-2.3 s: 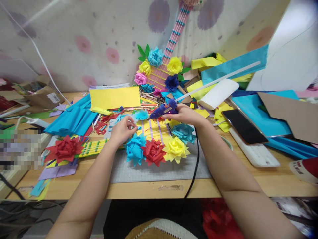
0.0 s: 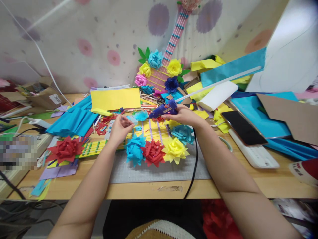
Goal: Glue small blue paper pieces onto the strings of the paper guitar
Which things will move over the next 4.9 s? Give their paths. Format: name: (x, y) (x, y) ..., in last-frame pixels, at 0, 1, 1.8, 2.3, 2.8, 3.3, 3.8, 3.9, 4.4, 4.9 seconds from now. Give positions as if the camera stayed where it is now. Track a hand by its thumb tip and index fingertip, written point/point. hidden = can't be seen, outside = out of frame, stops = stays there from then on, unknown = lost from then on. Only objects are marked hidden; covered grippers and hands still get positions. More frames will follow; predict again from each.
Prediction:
blue hot glue gun: (164, 110) (160, 114) (160, 112) (165, 104) (168, 101) (173, 97) (175, 96) (176, 94) (182, 90) (186, 88)
small blue paper piece: (135, 123) (139, 125) (140, 125) (139, 127) stops
left hand: (136, 125)/(126, 120) (141, 127)/(131, 119) (143, 128)/(133, 121) (141, 127)/(135, 125) (141, 132)/(138, 127) (144, 129)/(138, 126) (141, 126)/(138, 126) (140, 125)/(138, 125) (142, 123)/(142, 125) (142, 120)/(141, 122)
right hand: (162, 116)/(163, 115) (158, 122)/(158, 119) (158, 121)/(158, 118) (162, 112)/(163, 113) (165, 107)/(171, 112) (168, 104)/(173, 111) (170, 103)/(174, 109) (171, 102)/(175, 108) (176, 98)/(179, 105) (180, 95)/(181, 98)

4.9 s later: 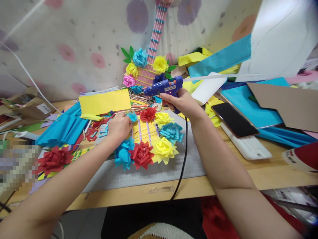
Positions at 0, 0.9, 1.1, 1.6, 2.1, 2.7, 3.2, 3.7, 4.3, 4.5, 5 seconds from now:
blue hot glue gun: (165, 86) (165, 87) (163, 88) (160, 94) (152, 109) (152, 106) (152, 107) stops
small blue paper piece: hidden hidden hidden (117, 122) (122, 129) (123, 128) (123, 127) (121, 127) (123, 125) (124, 125) (124, 123)
left hand: (131, 122)/(130, 124) (131, 122)/(130, 115) (129, 122)/(129, 116) (120, 121)/(119, 114) (126, 132)/(125, 130) (122, 132)/(125, 125) (124, 130)/(125, 122) (125, 130)/(119, 120) (126, 130)/(120, 120) (126, 129)/(121, 120) (125, 125)/(122, 119)
right hand: (159, 94)/(163, 96) (159, 94)/(162, 97) (158, 96)/(163, 103) (155, 102)/(161, 108) (149, 117)/(152, 117) (149, 115)/(155, 115) (149, 115)/(154, 115) stops

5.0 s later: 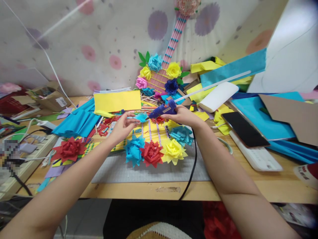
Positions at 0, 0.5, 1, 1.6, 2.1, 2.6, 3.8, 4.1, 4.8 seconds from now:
blue hot glue gun: (163, 110) (164, 109) (164, 110) (162, 111) (161, 111) (161, 113) (160, 113) (163, 109) (179, 98)
left hand: (139, 123)/(135, 117) (140, 124)/(135, 117) (137, 132)/(142, 123) (133, 126)/(127, 120) (132, 122)/(132, 122) (143, 124)/(138, 124) (145, 125)/(142, 127) (146, 124)/(141, 125) (141, 127)/(137, 126)
right hand: (161, 117)/(164, 116) (161, 117)/(162, 114) (161, 117)/(163, 115) (159, 118)/(160, 116) (158, 119)/(159, 116) (158, 122)/(158, 118) (158, 121)/(158, 119) (161, 117)/(162, 114) (175, 105)/(178, 109)

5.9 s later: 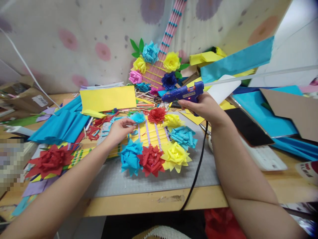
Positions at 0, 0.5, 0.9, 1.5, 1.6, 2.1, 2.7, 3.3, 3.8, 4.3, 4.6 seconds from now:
blue hot glue gun: (184, 93) (183, 93) (184, 93) (184, 93) (182, 94) (174, 100) (168, 105) (164, 108) stops
left hand: (139, 127)/(135, 124) (134, 130)/(132, 126) (134, 130)/(132, 128) (131, 130)/(131, 127) (132, 133)/(132, 129) (133, 134)/(133, 132) (132, 127)/(127, 127) (140, 130)/(134, 128) (135, 129)/(132, 129) stops
right hand: (179, 102)/(183, 107) (178, 102)/(184, 108) (179, 101)/(184, 107) (178, 102)/(183, 108) (177, 103)/(181, 108) (170, 109)/(178, 114) (164, 114)/(167, 112) (161, 117)/(163, 115) (161, 117)/(164, 116) stops

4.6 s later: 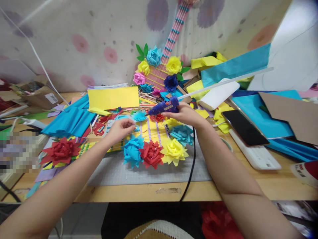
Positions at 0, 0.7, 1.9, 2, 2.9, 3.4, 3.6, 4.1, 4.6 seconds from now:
blue hot glue gun: (166, 106) (168, 104) (160, 114) (160, 114) (160, 114) (161, 113) (160, 114) (164, 111) (176, 101)
left hand: (138, 127)/(135, 127) (138, 128)/(135, 128) (143, 127)/(137, 125) (144, 126)/(137, 125) (143, 128)/(135, 123) (143, 127)/(134, 123) (143, 126)/(134, 122) (141, 126)/(132, 123) (135, 124)/(126, 124)
right hand: (162, 114)/(166, 115) (164, 113)/(168, 113) (158, 123)/(160, 119) (158, 123)/(160, 119) (158, 123)/(160, 119) (159, 122)/(159, 119) (158, 123)/(159, 119) (162, 120)/(164, 118) (172, 109)/(176, 111)

